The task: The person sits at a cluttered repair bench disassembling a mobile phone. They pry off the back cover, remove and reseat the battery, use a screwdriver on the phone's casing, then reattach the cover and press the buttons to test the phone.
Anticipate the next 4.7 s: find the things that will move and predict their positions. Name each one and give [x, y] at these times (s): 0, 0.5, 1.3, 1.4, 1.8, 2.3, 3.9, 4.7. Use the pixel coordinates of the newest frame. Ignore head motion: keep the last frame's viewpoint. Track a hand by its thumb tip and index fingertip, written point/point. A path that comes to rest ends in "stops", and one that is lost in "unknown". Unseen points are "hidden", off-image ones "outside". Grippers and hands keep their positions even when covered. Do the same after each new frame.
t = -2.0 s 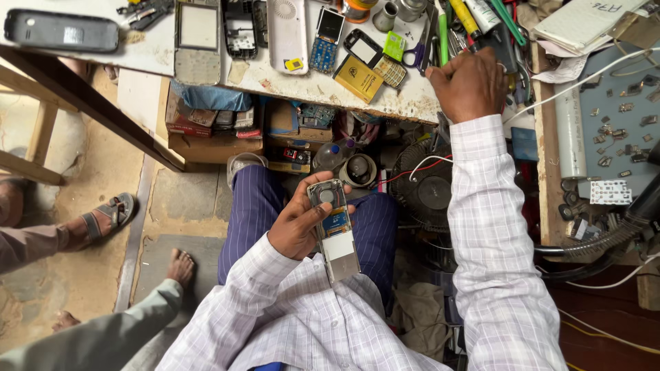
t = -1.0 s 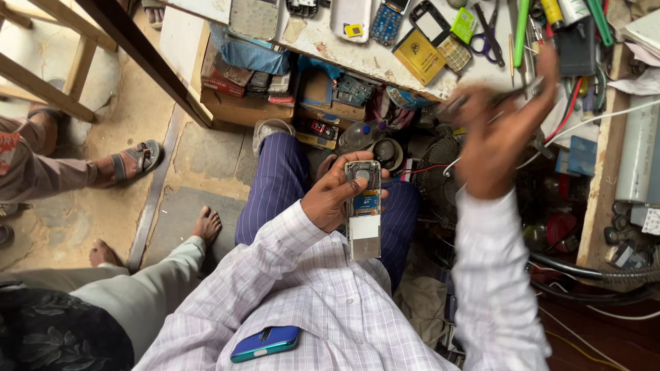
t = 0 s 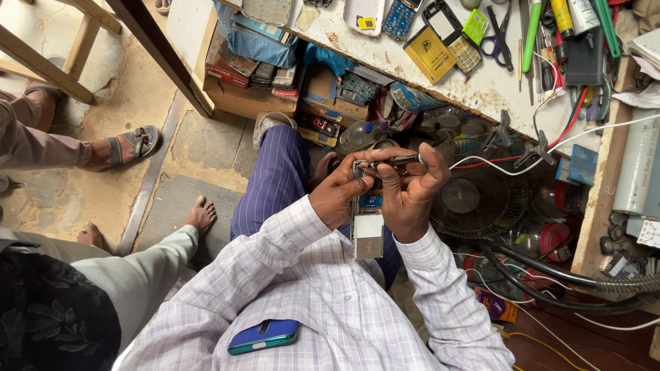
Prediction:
opened silver keypad phone body: [368, 209] [368, 210] [362, 204] [362, 205] [358, 199] [360, 203] [334, 198] [338, 202]
black and silver precision screwdriver: [393, 161] [385, 166] [374, 157] [378, 161] [372, 157] [371, 157] [512, 47] [512, 47]
dark green toothbrush: [607, 25] [607, 25] [607, 25] [607, 25] [607, 25] [607, 25] hidden [374, 177]
left hand: [371, 174]/[376, 156] [376, 173]/[383, 155] [370, 168]/[375, 146] [367, 168]/[372, 148] [364, 165]/[368, 142] [363, 168]/[371, 151] [334, 150]/[345, 144] [338, 155]/[344, 150]
right hand: [379, 168]/[417, 146] [367, 164]/[382, 152] [365, 165]/[397, 144] [360, 160]/[398, 143] [355, 158]/[377, 143] [353, 158]/[371, 143] [533, 62]/[544, 65] [374, 187]/[376, 179]

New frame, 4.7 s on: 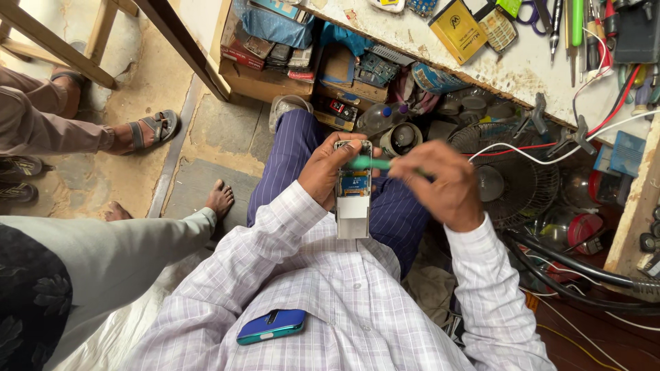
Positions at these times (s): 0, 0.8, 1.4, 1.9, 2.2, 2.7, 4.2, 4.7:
dark green toothbrush: [392, 165] [417, 143] [397, 139] [421, 156] [414, 165] [418, 145] [615, 17] [615, 17]
left hand: [355, 142]/[362, 136] [367, 167]/[366, 138] [375, 171]/[371, 142] [377, 167]/[377, 153] [379, 169]/[379, 155] [372, 168]/[372, 153] [379, 169]/[379, 136] [378, 171]/[379, 140]
right hand: [392, 175]/[394, 167] [403, 164]/[415, 138] [396, 157]/[399, 140] [425, 164]/[425, 152] [413, 165]/[411, 152] [433, 152]/[434, 140] [389, 164]/[399, 140] [398, 166]/[399, 147]

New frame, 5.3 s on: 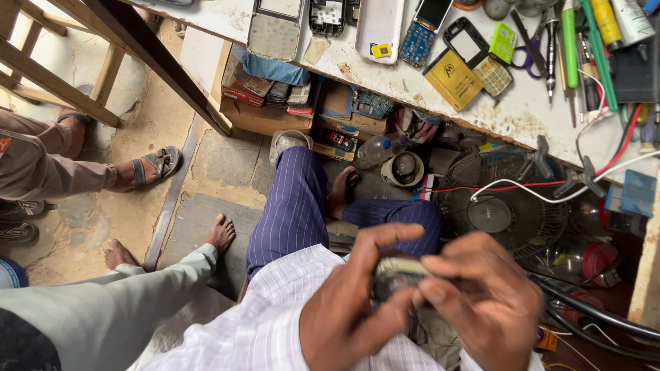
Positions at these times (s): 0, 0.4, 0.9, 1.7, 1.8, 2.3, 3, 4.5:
opened silver keypad phone body: [397, 294] [404, 297] [359, 249] [358, 245] [359, 244] [358, 237] [336, 228] [342, 223]
left hand: [406, 300]/[405, 233] [414, 307]/[414, 236] [377, 218]/[375, 176] [376, 224]/[369, 163] [375, 222]/[370, 163] [372, 211]/[369, 165] [348, 193]/[340, 156] [350, 185]/[345, 161]
right hand: [429, 283]/[434, 263] [434, 290]/[442, 267] [394, 203]/[382, 193] [396, 196]/[381, 187] [397, 200]/[383, 187] [402, 201]/[396, 175] [580, 67]/[593, 42] [615, 41]/[633, 42]

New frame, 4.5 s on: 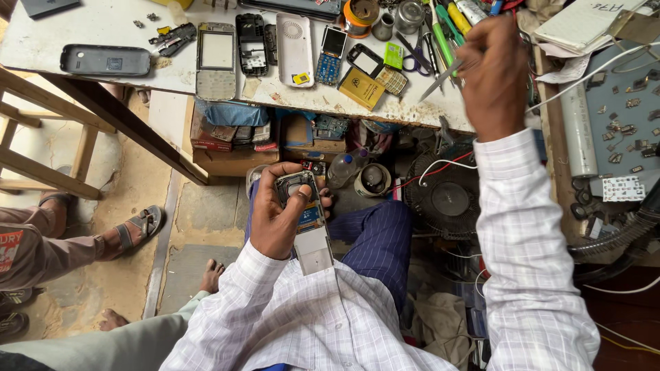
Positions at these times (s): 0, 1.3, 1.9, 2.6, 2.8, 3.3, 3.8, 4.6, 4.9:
opened silver keypad phone body: [306, 223] [312, 219] [317, 217] [319, 219] [321, 218] [322, 221] [328, 219] [322, 216] [317, 215]
metal tweezers: [441, 79] [355, 179] [346, 159] [342, 157] [349, 152] [346, 156] [345, 156] [379, 116] [469, 67]
left hand: [305, 188]/[298, 170] [312, 185]/[304, 167] [320, 188]/[305, 157] [321, 189]/[292, 148] [324, 189]/[294, 149] [325, 191]/[298, 151] [329, 192]/[299, 148] [324, 187]/[296, 146] [317, 184]/[292, 148]
right hand: [468, 39]/[480, 37] [343, 181]/[358, 172] [328, 177]/[332, 161] [326, 177]/[330, 150] [338, 170]/[333, 147] [330, 179]/[332, 148] [335, 173]/[330, 168] [387, 132]/[379, 119] [483, 75]/[482, 50]

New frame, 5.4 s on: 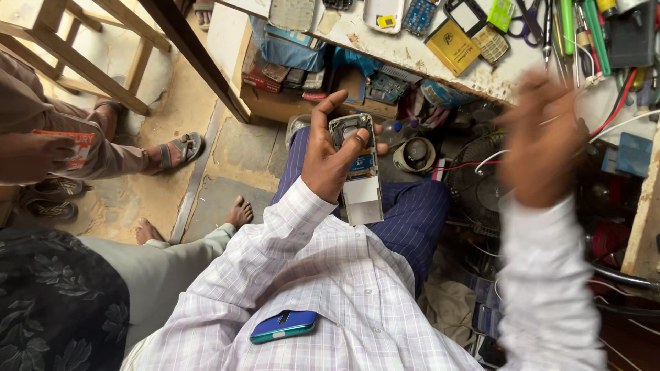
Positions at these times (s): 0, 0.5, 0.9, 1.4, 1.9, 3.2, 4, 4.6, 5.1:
opened silver keypad phone body: [357, 170] [362, 174] [366, 178] [367, 184] [372, 184] [394, 181] [391, 170] [358, 173] [348, 182]
grey phone front cover with keypad: [293, 12] [293, 12] [293, 12] [293, 12] [293, 12] outside [300, 132] [315, 178] [318, 183]
left hand: [365, 132]/[346, 93] [367, 137]/[354, 102] [374, 151]/[372, 122] [332, 132]/[376, 124] [379, 177]/[360, 122] outside/[255, 8] [319, 161]/[302, 106] [305, 174]/[315, 146] [322, 185]/[329, 160]
right hand: [532, 99]/[516, 101] [377, 231]/[379, 218] [381, 204]/[390, 194] [378, 168]/[386, 142] [423, 174]/[399, 157] [421, 190]/[389, 175] [420, 177]/[390, 161] [387, 179]/[369, 159] [374, 188]/[358, 168]

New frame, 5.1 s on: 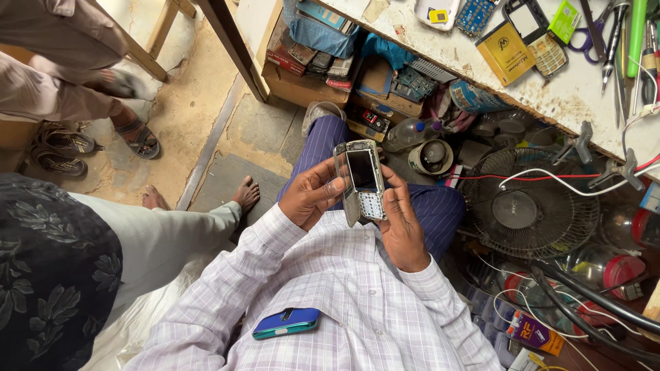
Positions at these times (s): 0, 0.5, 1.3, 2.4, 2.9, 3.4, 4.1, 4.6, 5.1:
opened silver keypad phone body: [366, 180] [364, 183] [359, 186] [367, 183] [369, 183] [373, 180] [373, 172] [379, 194] [378, 203]
grey phone front cover with keypad: [345, 185] [350, 185] [350, 188] [357, 184] [359, 184] [364, 183] [367, 175] [378, 200] [378, 209]
left hand: [339, 181]/[349, 155] [347, 186]/[348, 152] [353, 190]/[351, 154] [359, 191]/[365, 156] [365, 192]/[356, 140] [363, 171]/[372, 138] [366, 161]/[361, 132] [384, 207]/[373, 146] [378, 220]/[384, 157]
right hand: [393, 191]/[379, 167] [385, 197]/[376, 172] [363, 211]/[367, 178] [358, 218]/[376, 180] [361, 217]/[377, 179] [376, 207]/[381, 174] [365, 200]/[370, 177] [394, 208]/[408, 176] [389, 206]/[392, 189]

